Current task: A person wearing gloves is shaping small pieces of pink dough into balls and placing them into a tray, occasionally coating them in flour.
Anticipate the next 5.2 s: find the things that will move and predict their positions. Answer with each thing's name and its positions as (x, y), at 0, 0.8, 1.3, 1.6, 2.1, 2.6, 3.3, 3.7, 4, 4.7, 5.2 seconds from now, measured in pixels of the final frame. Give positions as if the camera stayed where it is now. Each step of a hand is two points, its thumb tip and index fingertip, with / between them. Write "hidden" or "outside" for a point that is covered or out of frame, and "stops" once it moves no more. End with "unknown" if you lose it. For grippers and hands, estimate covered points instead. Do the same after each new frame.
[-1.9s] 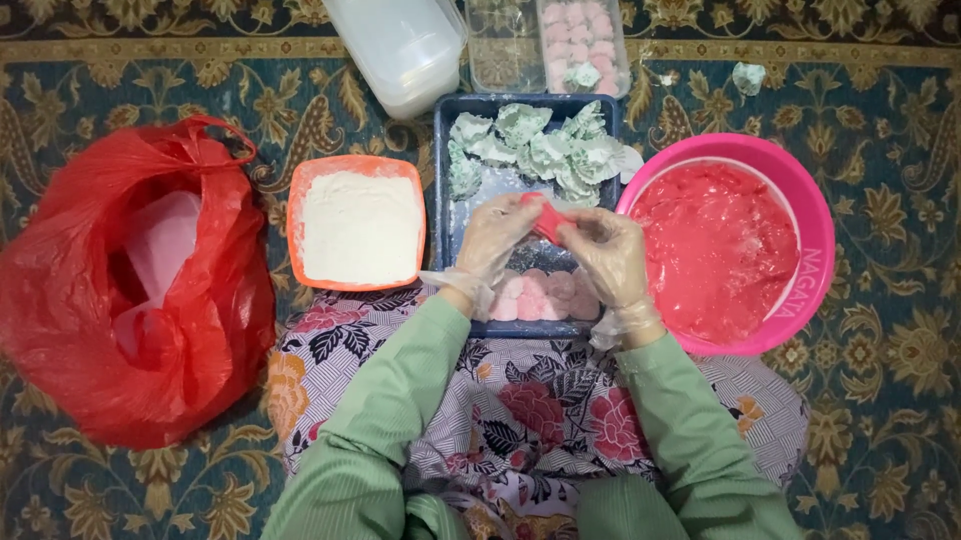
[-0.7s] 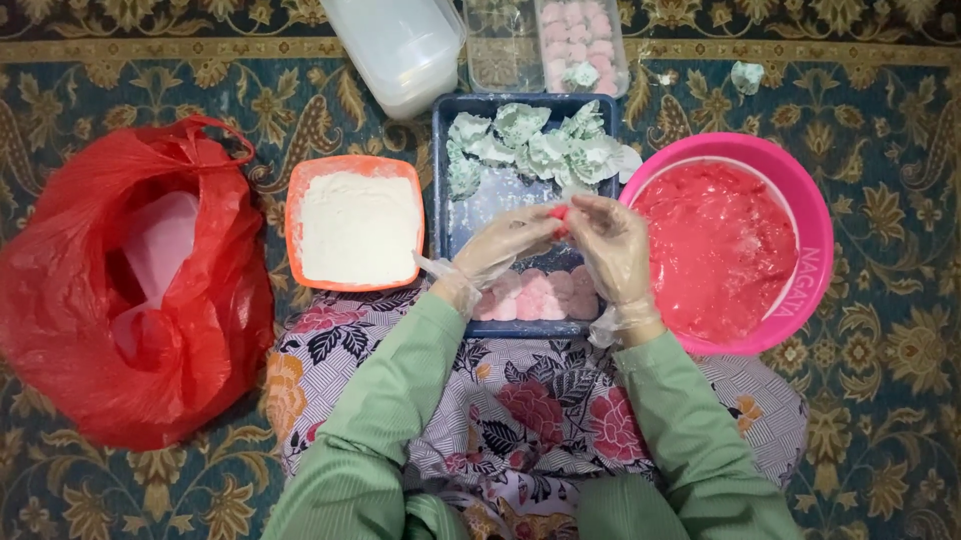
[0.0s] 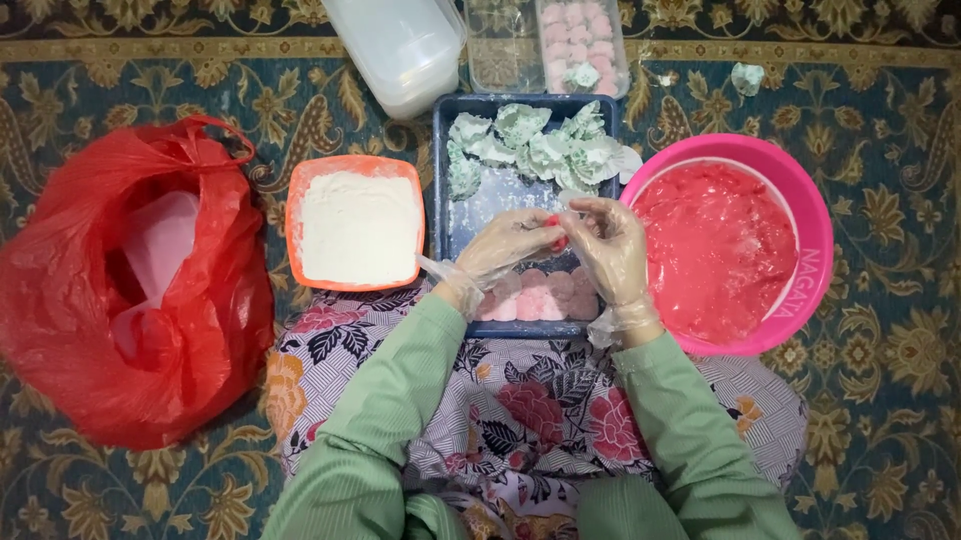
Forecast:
small piece of pink dough: (556, 229) (553, 230) (553, 231) (553, 230) (548, 214) (557, 219) (559, 210) (549, 210) (553, 222) (532, 200) (546, 206)
left hand: (569, 227)/(566, 230) (560, 221)/(558, 226) (560, 220)/(555, 229) (562, 219)/(556, 228) (555, 220)/(547, 212) (551, 215)/(546, 210) (551, 210)/(563, 203) (538, 200)/(550, 203) (558, 207)/(555, 217) (498, 175)/(502, 179) (542, 204)/(549, 206)
right hand: (557, 217)/(573, 197) (559, 216)/(565, 200) (558, 217)/(563, 203) (557, 218)/(563, 201) (545, 227)/(565, 197) (567, 219)/(579, 212) (569, 214)/(571, 198) (537, 233)/(568, 185) (543, 238)/(555, 219) (561, 226)/(571, 215) (548, 226)/(561, 196)

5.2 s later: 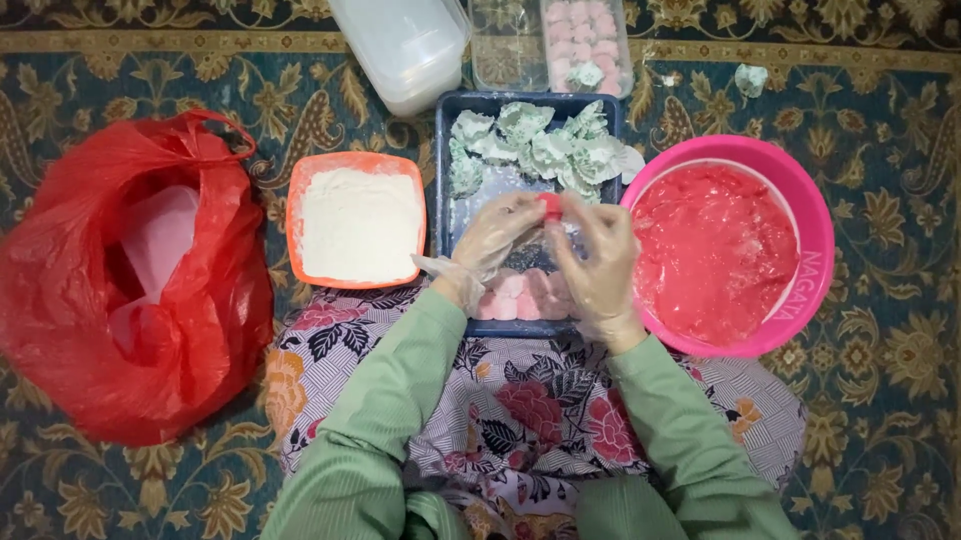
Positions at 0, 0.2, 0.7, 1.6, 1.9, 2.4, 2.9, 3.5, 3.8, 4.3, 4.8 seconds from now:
small piece of pink dough: (550, 206) (557, 209) (560, 222) (561, 198) (563, 214) (559, 227) (530, 214) (568, 193) (560, 206) (560, 221) (553, 219)
left hand: (546, 204)/(552, 205) (546, 202)/(559, 203) (553, 212)/(556, 217) (518, 185)/(528, 179) (558, 206)/(574, 198) (565, 218)/(562, 219) (525, 184)/(531, 187) (536, 193)/(549, 188) (554, 212)/(567, 210) (554, 241)/(564, 212) (540, 197)/(542, 205)
right hand: (551, 226)/(564, 196) (543, 224)/(574, 184) (547, 232)/(558, 215) (599, 202)/(605, 189) (567, 219)/(569, 202) (542, 231)/(546, 206) (536, 239)/(550, 223) (608, 196)/(620, 178) (555, 229)/(548, 205) (535, 237)/(554, 197) (542, 231)/(559, 220)

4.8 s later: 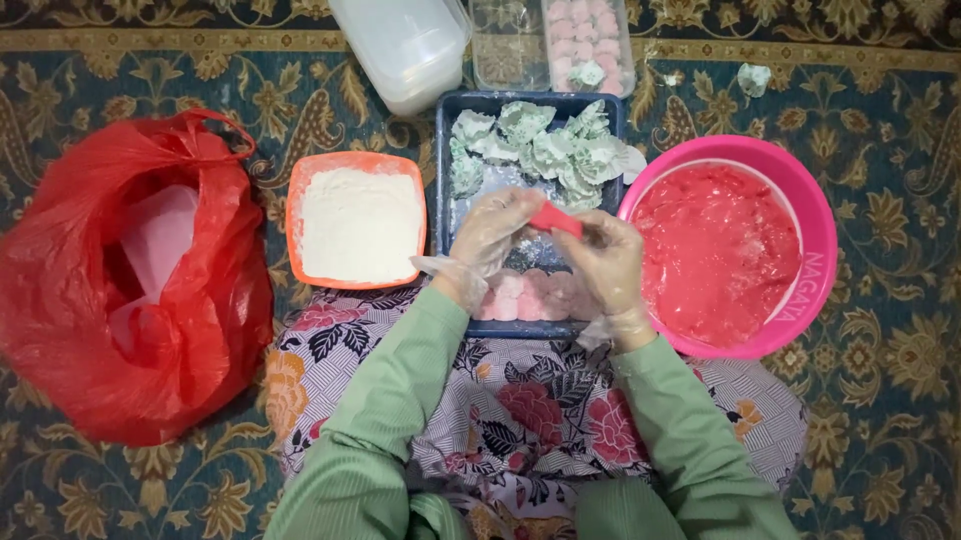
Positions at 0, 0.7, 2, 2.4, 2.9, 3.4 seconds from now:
small piece of pink dough: (554, 219) (570, 184) (568, 224) (561, 211) (575, 196) (555, 215)
left hand: (541, 197)/(543, 205) (520, 181)/(532, 180) (564, 214)/(561, 222) (536, 186)/(537, 199) (544, 198)/(569, 188) (557, 207)/(564, 217)
right hand: (543, 231)/(561, 220) (617, 195)/(604, 174) (553, 232)/(564, 208) (580, 217)/(587, 208) (596, 201)/(601, 176) (540, 235)/(574, 177)

